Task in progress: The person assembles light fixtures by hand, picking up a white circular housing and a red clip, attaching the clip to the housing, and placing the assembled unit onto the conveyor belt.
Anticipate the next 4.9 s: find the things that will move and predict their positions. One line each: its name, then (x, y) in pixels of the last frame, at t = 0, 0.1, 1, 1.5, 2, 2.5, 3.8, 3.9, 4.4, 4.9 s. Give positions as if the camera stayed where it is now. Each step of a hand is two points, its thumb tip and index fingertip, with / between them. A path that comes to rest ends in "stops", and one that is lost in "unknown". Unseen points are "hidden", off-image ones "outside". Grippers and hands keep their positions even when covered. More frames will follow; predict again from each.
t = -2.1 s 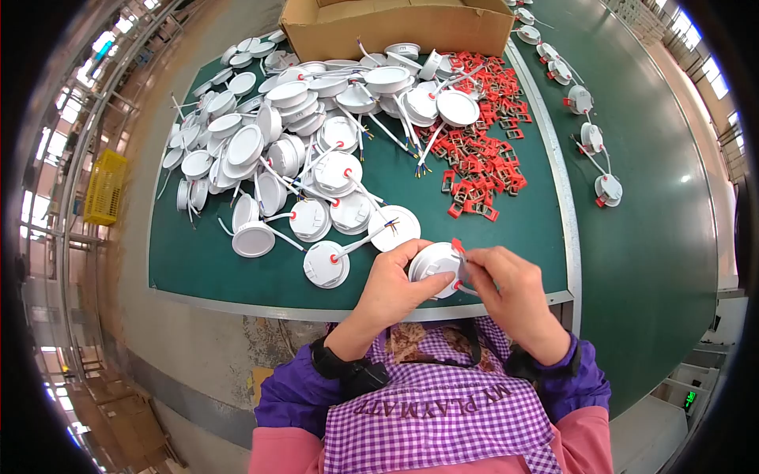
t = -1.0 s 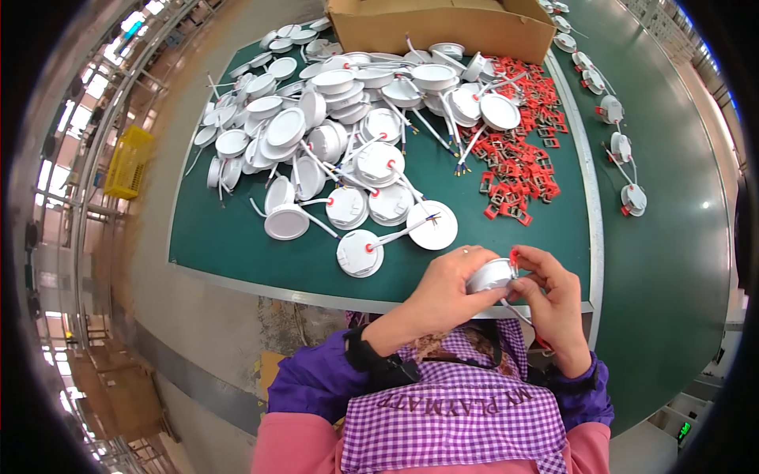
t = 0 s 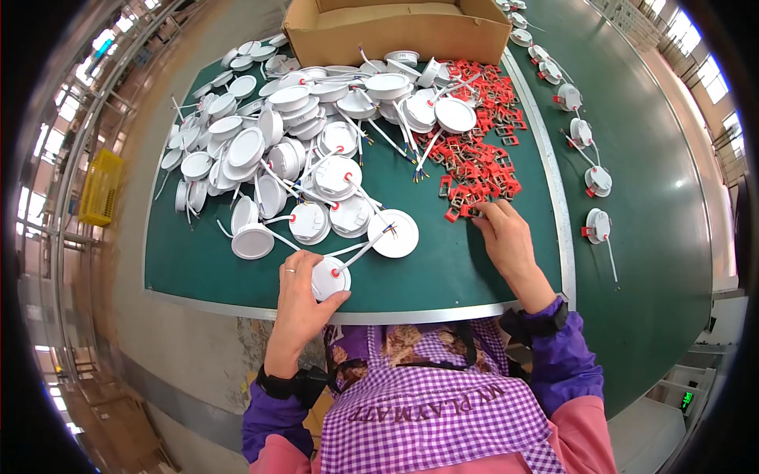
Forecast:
white round light housing: (328, 278) (328, 281) (422, 238) (433, 236) (427, 263) (421, 270) (451, 264) (454, 265) (466, 283) (580, 236)
white round light housing: (393, 233) (393, 233) (393, 233) (393, 233) (393, 233) (393, 233) (393, 233) (393, 233) (393, 233) (409, 241)
red spring clip: (471, 212) (471, 212) (456, 235) (460, 219) (455, 256) (420, 299) hidden hidden hidden hidden
red spring clip: hidden hidden (489, 227) (489, 227) (489, 227) (484, 226) (470, 250) (471, 249) (487, 264) hidden
left hand: (340, 296)/(317, 256) (341, 299)/(317, 259) (428, 246)/(416, 220) (442, 248)/(434, 227) (433, 277)/(428, 251) (421, 274)/(417, 250) (462, 276)/(456, 251) (464, 277)/(460, 252) (474, 298)/(474, 270) (426, 268)/(427, 225)
right hand: (477, 222)/(481, 212) (476, 221)/(481, 210) (464, 253)/(467, 242) (459, 245)/(466, 238) (452, 272)/(459, 249) (484, 238)/(490, 233) (486, 276)/(481, 258) (486, 276)/(480, 259) (489, 285)/(490, 255) (598, 235)/(597, 222)

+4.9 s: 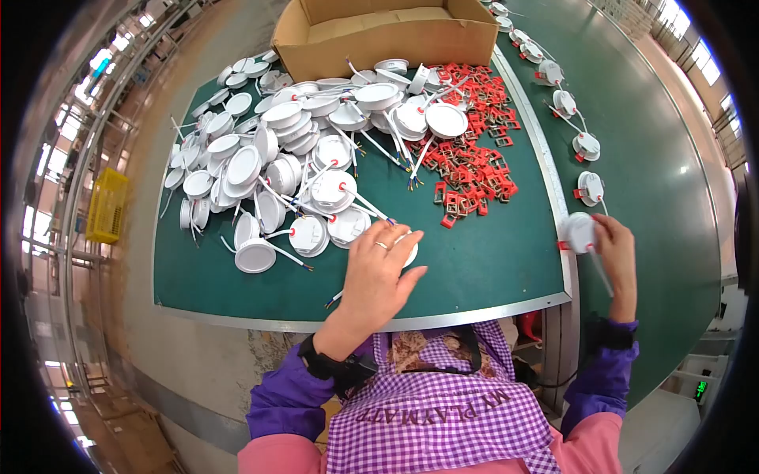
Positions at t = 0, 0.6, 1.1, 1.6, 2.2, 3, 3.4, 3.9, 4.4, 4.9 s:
white round light housing: (579, 232) (621, 211) stops
white round light housing: (403, 248) (406, 263) (441, 239) (480, 220) (479, 213) (444, 227) (447, 227) (444, 240) (437, 249) (436, 245)
red spring clip: hidden (469, 203) (503, 230) (520, 225) (504, 207) (475, 221) (476, 218) (474, 230) (465, 237) (460, 258)
left hand: (421, 274)/(418, 231) (418, 266)/(412, 240) (440, 235)/(434, 216) (478, 223)/(464, 209) (481, 225)/(472, 204) (446, 238)/(435, 213) (457, 238)/(447, 213) (450, 253)/(442, 228) (440, 258)/(433, 237) (428, 254)/(426, 237)
right hand: (597, 230)/(595, 216) (470, 225)/(467, 219) (502, 233)/(503, 229) (526, 231)/(531, 221) (502, 231)/(504, 222) (487, 239)/(485, 229) (480, 244)/(481, 232) (478, 250)/(487, 230) (462, 254)/(465, 229) (483, 226)/(499, 223)

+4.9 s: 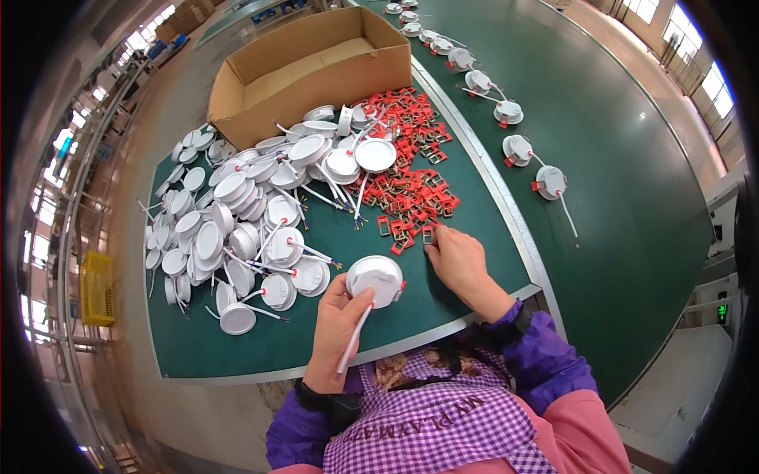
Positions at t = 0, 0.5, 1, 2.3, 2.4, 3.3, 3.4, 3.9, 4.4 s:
white round light housing: (375, 281) (389, 292) (386, 293) (407, 286) (407, 285) (428, 281) (432, 285) (556, 205) (556, 205)
red spring clip: (428, 235) (421, 238) (418, 242) (399, 277) (399, 277) (416, 276) (421, 279) hidden hidden
left hand: (370, 290)/(367, 275) (389, 296)/(390, 283) (389, 296)/(391, 287) (413, 294)/(408, 294) (413, 295)/(407, 296) (425, 301)/(412, 293) (436, 305)/(421, 297) (286, 302)/(274, 308) (261, 299)/(235, 281)
right hand: (424, 248)/(440, 241) (423, 247)/(437, 237) (420, 252)/(426, 248) (425, 293)/(410, 281) (425, 293)/(410, 281) (423, 295)/(420, 262) (432, 293)/(426, 266) (563, 185)/(567, 171) (373, 248)/(375, 243)

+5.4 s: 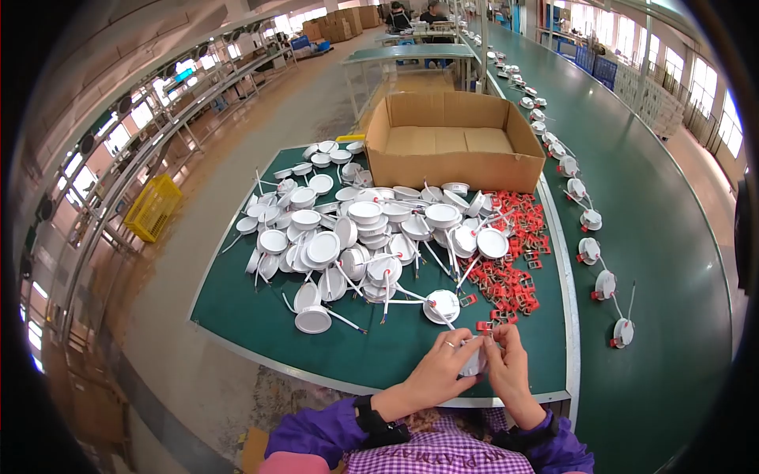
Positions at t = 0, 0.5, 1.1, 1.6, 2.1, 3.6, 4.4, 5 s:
white round light housing: (471, 357) (490, 347) (461, 341) (466, 336) (461, 351) (442, 347) (464, 342) (467, 348)
red spring clip: (485, 328) (511, 321) (483, 329) (484, 326) (482, 344) (434, 369) hidden hidden
red spring clip: hidden hidden hidden hidden hidden (508, 310) (482, 333) (487, 339)
left hand: (478, 378)/(482, 338) (470, 354)/(462, 319) (470, 343)/(467, 323) (476, 342)/(471, 323) (470, 360)/(469, 340) (443, 352)/(446, 334) (471, 351)/(470, 332) (474, 359)/(477, 340)
right hand: (488, 337)/(491, 334) (518, 324)/(518, 321) (490, 346)/(493, 335) (490, 347)/(490, 336) (481, 360)/(484, 355) (509, 313)/(514, 313) (487, 351)/(490, 340) (488, 355)/(492, 341)

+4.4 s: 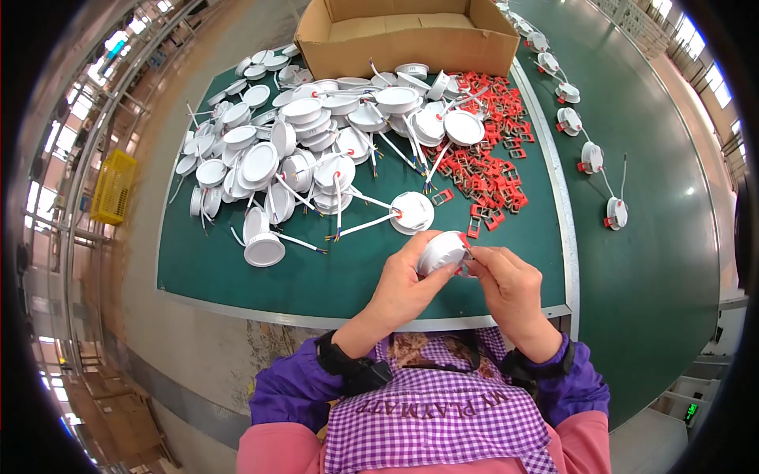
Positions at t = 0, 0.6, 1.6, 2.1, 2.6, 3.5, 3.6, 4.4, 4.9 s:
white round light housing: (442, 256) (443, 261) (566, 240) (624, 227) stops
white round light housing: (412, 213) (412, 213) (407, 211) (402, 262) (433, 260) (440, 254) (441, 261) (441, 267) (432, 272)
red spring clip: (474, 226) (474, 226) (474, 226) (476, 237) (476, 240) (466, 240) (466, 242) (467, 245) (466, 256)
left hand: (453, 266)/(450, 240) (459, 275)/(459, 250) (388, 212)/(391, 212) (380, 238)/(394, 240) (429, 262)/(419, 227) (451, 262)/(445, 235) (450, 269)/(446, 240) (448, 274)/(443, 243) (434, 289)/(437, 256)
right hand: (473, 265)/(475, 250) (475, 268)/(479, 251) (582, 214)/(584, 197) (484, 244)/(484, 239) (479, 247)/(485, 247) (467, 263)/(469, 254) (465, 267)/(468, 259) (462, 264)/(465, 245) (457, 285)/(469, 247)

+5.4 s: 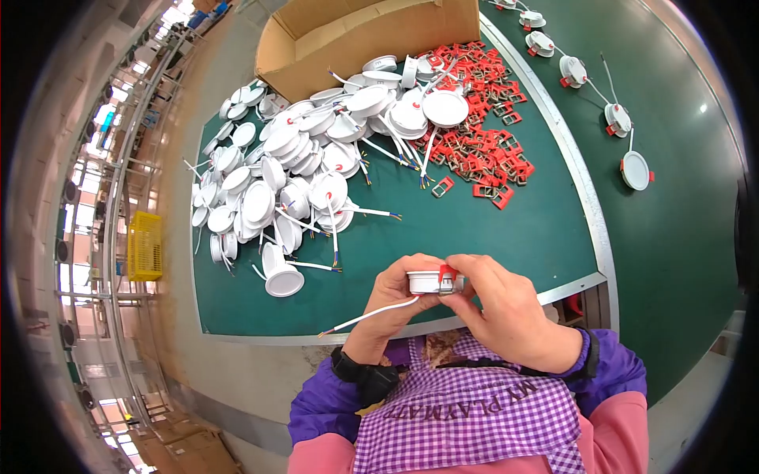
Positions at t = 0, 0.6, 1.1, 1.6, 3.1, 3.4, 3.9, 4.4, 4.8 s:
white round light housing: (432, 282) (429, 278) (403, 271) (425, 271) (445, 271) (438, 254) (446, 247) (467, 255) (493, 257)
red spring clip: (447, 276) (449, 266) (421, 292) (423, 298) hidden hidden hidden hidden hidden
red spring clip: hidden hidden (483, 194) (492, 208) (449, 244) (452, 231) (465, 228) (484, 231) (519, 231)
left hand: (442, 298)/(438, 272) (438, 294)/(435, 268) (391, 270)/(394, 247) (419, 270)/(421, 248) (459, 276)/(452, 251) (454, 259)/(444, 236) (461, 253)/(454, 234) (476, 255)/(469, 240) (502, 267)/(495, 240)
right hand: (451, 301)/(454, 265) (455, 284)/(454, 253) (489, 197)/(495, 188) (497, 212)/(504, 205) (471, 264)/(459, 250) (475, 256)/(463, 238) (489, 260)/(481, 248) (487, 255)/(488, 219) (516, 259)/(509, 227)

